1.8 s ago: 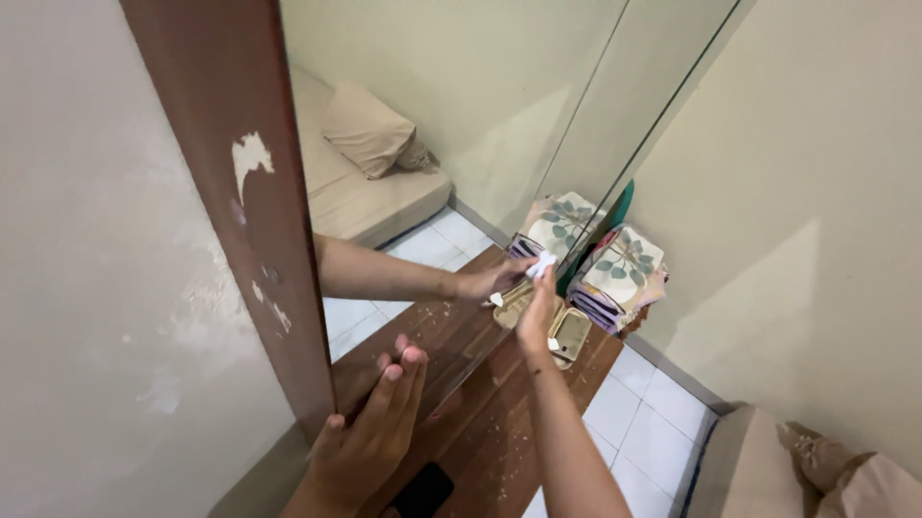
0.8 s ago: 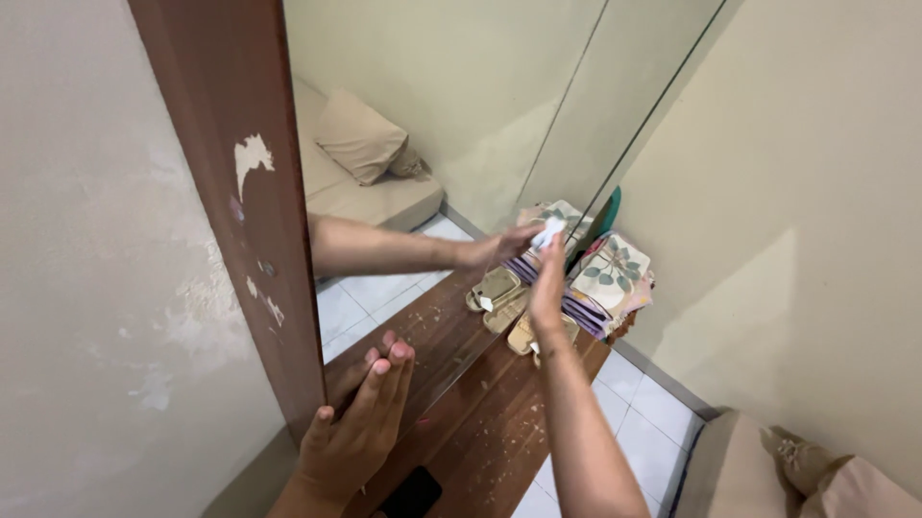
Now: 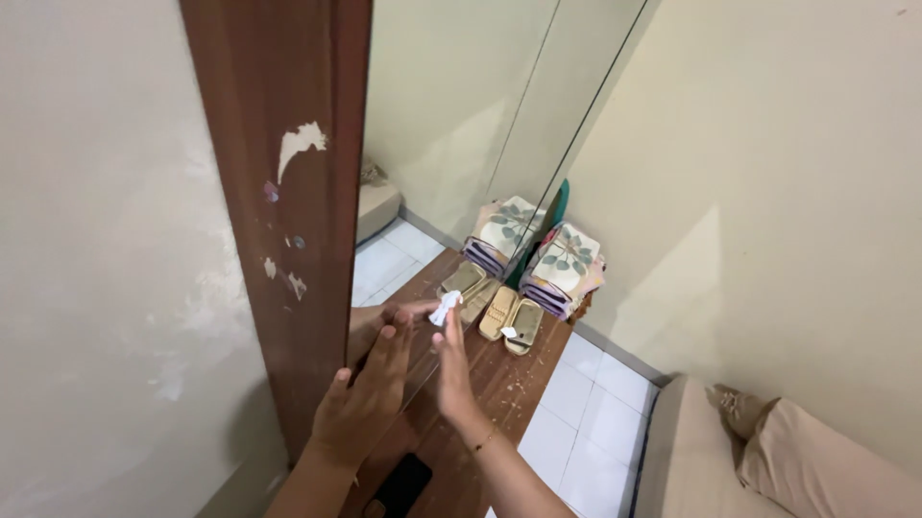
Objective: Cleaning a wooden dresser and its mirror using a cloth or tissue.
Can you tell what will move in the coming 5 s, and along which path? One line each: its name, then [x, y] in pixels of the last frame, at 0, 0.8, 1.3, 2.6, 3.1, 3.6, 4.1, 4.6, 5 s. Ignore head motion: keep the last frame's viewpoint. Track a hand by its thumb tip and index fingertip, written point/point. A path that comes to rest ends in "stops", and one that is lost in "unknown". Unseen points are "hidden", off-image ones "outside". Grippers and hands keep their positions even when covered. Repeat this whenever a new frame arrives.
crumpled white tissue: [448, 305] [435, 360] [448, 347] [489, 289] [461, 342] [485, 307] [433, 345] [490, 306] [454, 341]
left hand: [396, 361]/[405, 318] [414, 361]/[409, 318] [405, 364]/[406, 320] [417, 375]/[431, 331] [420, 376]/[427, 332] [416, 371]/[430, 329] [424, 374]/[429, 330] [423, 372]/[430, 328] [417, 369]/[429, 325]
right hand: [441, 327]/[454, 296] [442, 365]/[416, 358] [449, 358]/[418, 353] [495, 294]/[474, 292] [467, 342]/[442, 334] [485, 307]/[457, 311] [434, 356]/[421, 332] [501, 298]/[473, 300] [457, 345]/[470, 337]

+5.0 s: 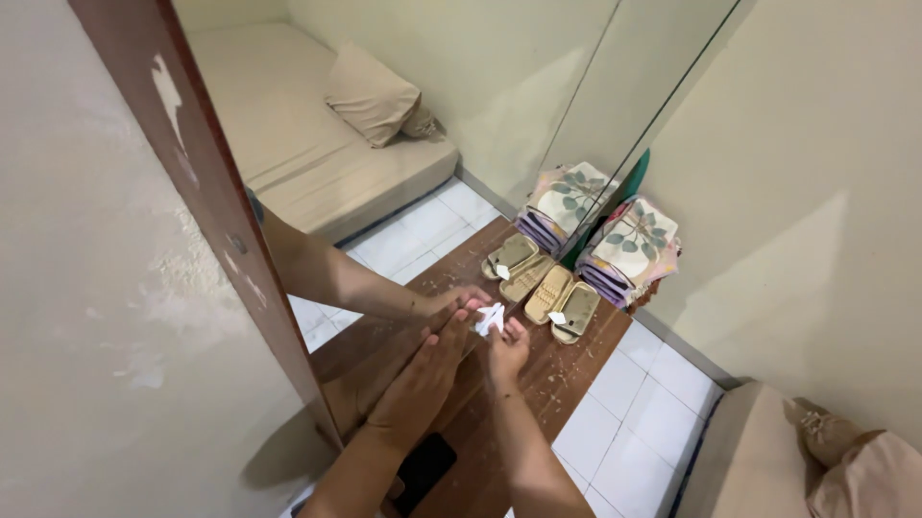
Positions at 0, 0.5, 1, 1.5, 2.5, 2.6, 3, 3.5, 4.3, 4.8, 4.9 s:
crumpled white tissue: [493, 318] [554, 270] [551, 257] [533, 275] [481, 334] [475, 341] [485, 326] [510, 332] [517, 318] [474, 354] [465, 362]
left hand: [451, 356]/[470, 312] [499, 252]/[511, 217] [473, 337]/[484, 299] [469, 349]/[478, 305] [469, 348]/[479, 303] [471, 351]/[478, 305] [472, 349]/[479, 304] [474, 347]/[475, 301] [469, 347]/[476, 304] [459, 356]/[472, 313] [448, 370]/[461, 337]
right hand: [495, 323]/[509, 316] [550, 278]/[557, 271] [543, 263]/[546, 259] [531, 278]/[531, 280] [444, 374]/[449, 371] [458, 354]/[461, 353] [482, 331]/[480, 332] [510, 332]/[508, 335] [517, 317]/[511, 321] [452, 368]/[451, 366] [457, 365]/[457, 365]

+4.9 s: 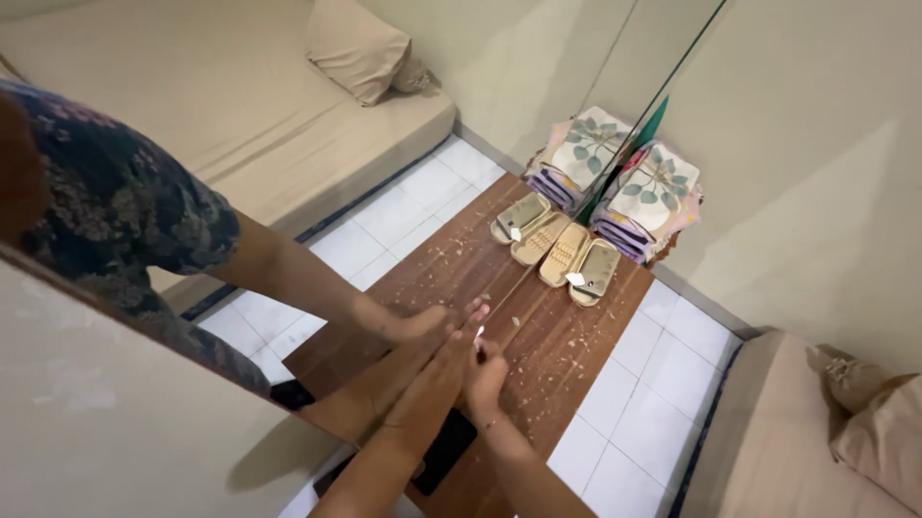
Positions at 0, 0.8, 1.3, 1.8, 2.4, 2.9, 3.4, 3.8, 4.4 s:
crumpled white tissue: [480, 335] [496, 317] [544, 268] [523, 270] [514, 296] [640, 269] [676, 245] [603, 270] [640, 260]
left hand: [464, 352]/[476, 317] [462, 371]/[477, 326] [463, 372]/[476, 325] [464, 371]/[473, 326] [474, 383]/[484, 338] [574, 420]/[580, 388] [637, 246]/[644, 243] [586, 262]/[586, 262] [624, 261]/[623, 265]
right hand: [471, 340]/[471, 339] [489, 326]/[489, 322] [543, 273]/[545, 269] [527, 280]/[529, 270] [519, 305]/[521, 296] [625, 303]/[646, 268] [668, 263]/[671, 246] [606, 271]/[604, 270] [641, 268]/[638, 266]

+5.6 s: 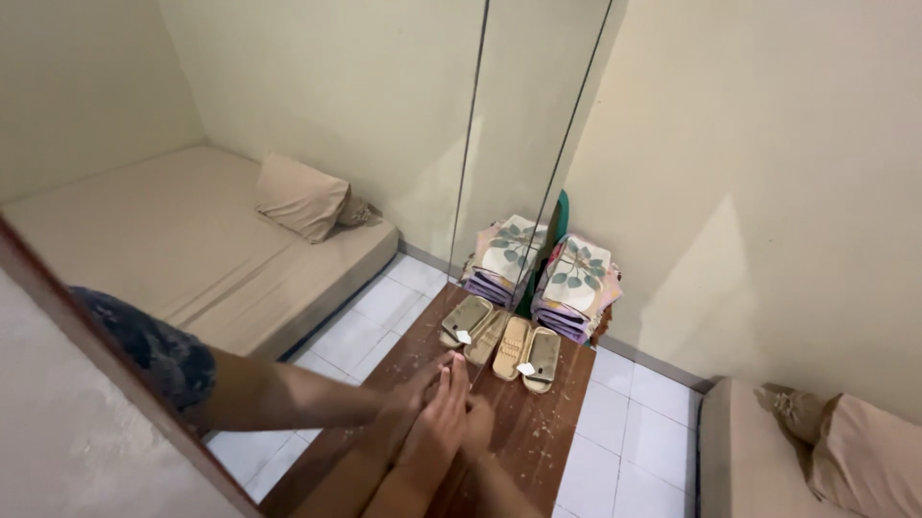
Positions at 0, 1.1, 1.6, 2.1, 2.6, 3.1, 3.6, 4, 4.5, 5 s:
crumpled white tissue: hidden [328, 466] [338, 439] outside outside outside outside outside outside [762, 294]
left hand: [457, 424]/[456, 381] outside outside outside outside outside outside outside [884, 478]/[860, 456] [733, 271]/[716, 266]
right hand: [449, 399]/[448, 387] [332, 476]/[337, 461] [337, 455]/[333, 448] outside outside outside outside outside outside [766, 292]/[765, 291]

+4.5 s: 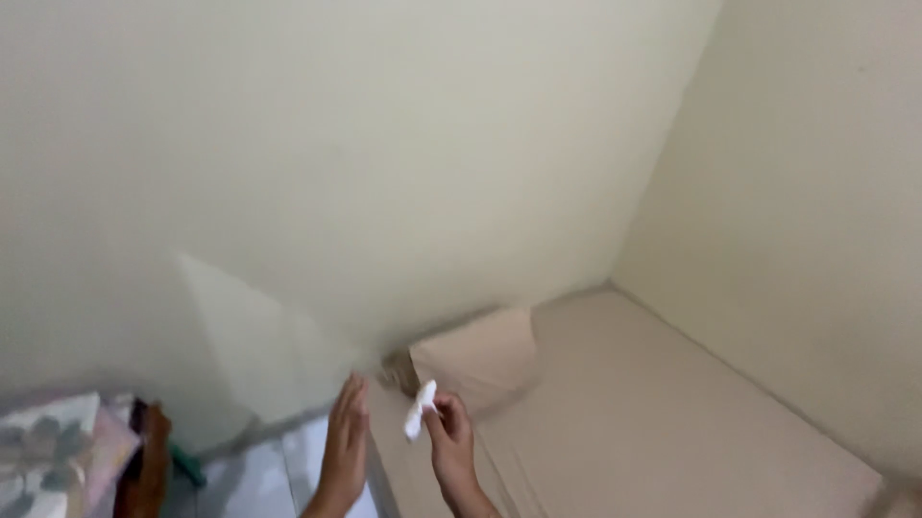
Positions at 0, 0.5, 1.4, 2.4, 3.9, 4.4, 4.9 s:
crumpled white tissue: [421, 409] [291, 239] [176, 124] [146, 145] outside outside hidden
left hand: [362, 411]/[364, 384] [237, 242]/[236, 237] [139, 126]/[126, 130] [118, 141]/[98, 151] [124, 163]/[105, 192] [120, 174]/[102, 206] [134, 235]/[116, 263]
right hand: [429, 408]/[428, 404] [293, 235]/[293, 234] [179, 124]/[177, 123] [145, 140]/[140, 142] [9, 201]/[2, 204] outside outside

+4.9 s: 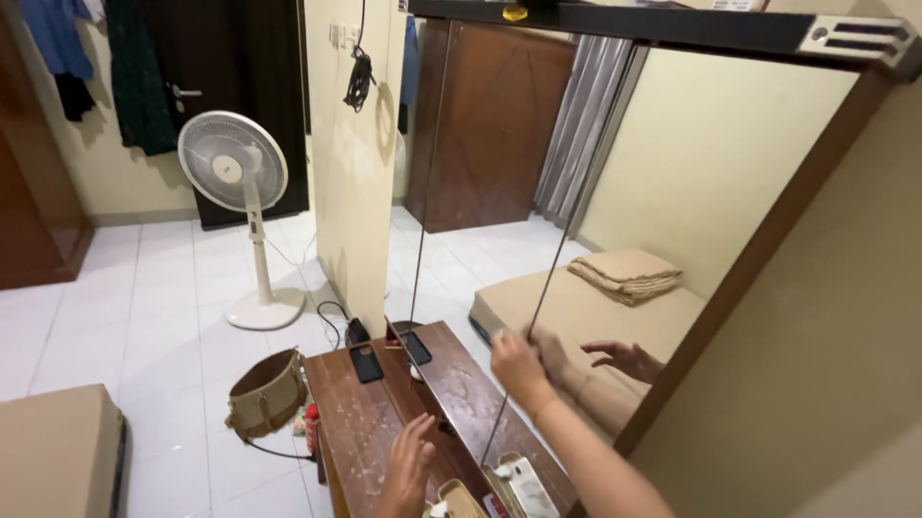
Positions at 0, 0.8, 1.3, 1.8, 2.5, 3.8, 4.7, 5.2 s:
crumpled white tissue: hidden hidden [541, 225] [502, 399] hidden hidden [507, 414] [506, 419]
left hand: [427, 446]/[429, 420] [400, 433]/[402, 408] [413, 428]/[417, 406] [422, 454]/[423, 432] [410, 466]/[410, 447] [461, 487]/[447, 467] [509, 416]/[506, 410] [494, 412]/[491, 414]
right hand: [499, 353]/[500, 341] [516, 338]/[518, 330] [546, 240]/[552, 234] [501, 418]/[504, 412] [483, 419]/[485, 410] [495, 430]/[498, 424] [536, 449]/[539, 433] [547, 459]/[544, 436]

